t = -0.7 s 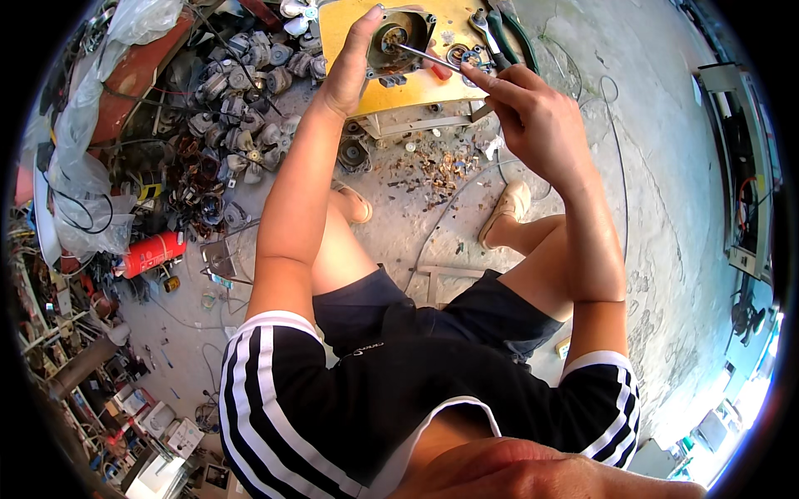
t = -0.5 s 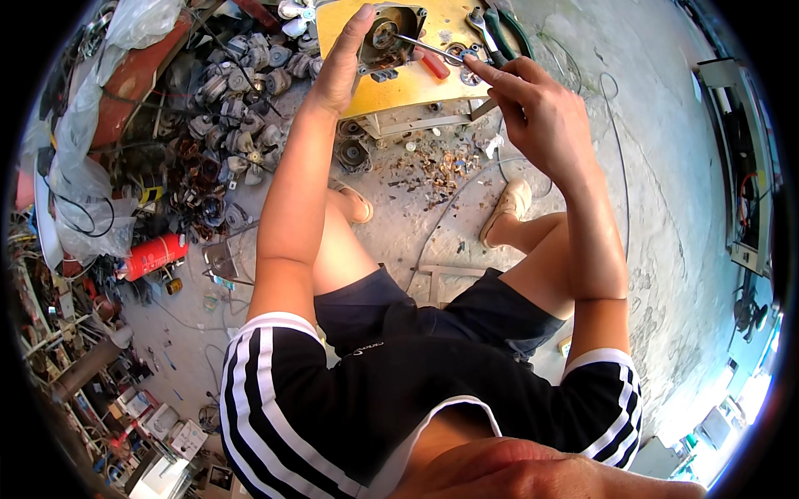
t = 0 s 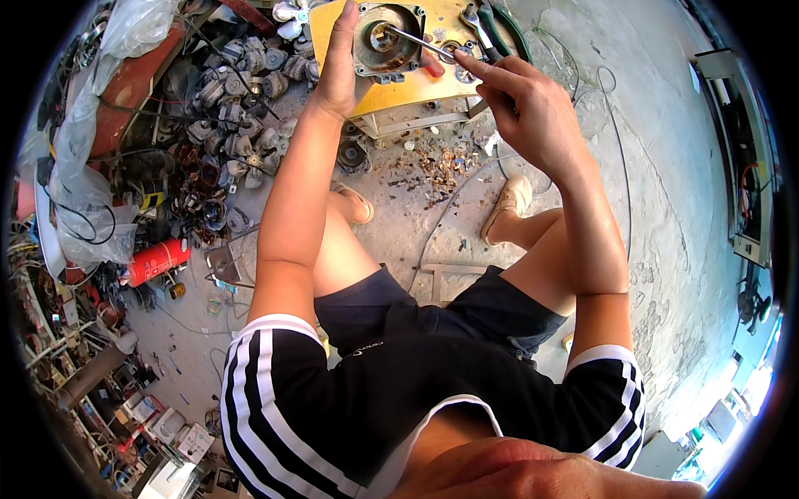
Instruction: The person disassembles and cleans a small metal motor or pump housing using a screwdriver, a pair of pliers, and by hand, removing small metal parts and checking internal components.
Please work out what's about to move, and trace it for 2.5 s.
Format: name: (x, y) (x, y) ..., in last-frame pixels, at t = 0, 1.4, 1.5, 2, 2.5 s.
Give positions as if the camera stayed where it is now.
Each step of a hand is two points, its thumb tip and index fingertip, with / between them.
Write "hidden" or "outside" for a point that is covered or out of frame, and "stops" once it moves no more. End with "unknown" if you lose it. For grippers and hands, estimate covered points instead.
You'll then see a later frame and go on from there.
long steel screwdriver: (446, 55) (447, 75) (449, 77) (450, 67) (441, 62)
left hand: (345, 3)/(418, 16) (331, 17)/(404, 20) (341, 17)/(418, 31) (353, 16)/(416, 34) (355, 17)/(404, 25)
right hand: (490, 88)/(459, 56) (475, 101)/(446, 69) (481, 104)/(447, 71) (498, 94)/(458, 70) (487, 96)/(450, 62)

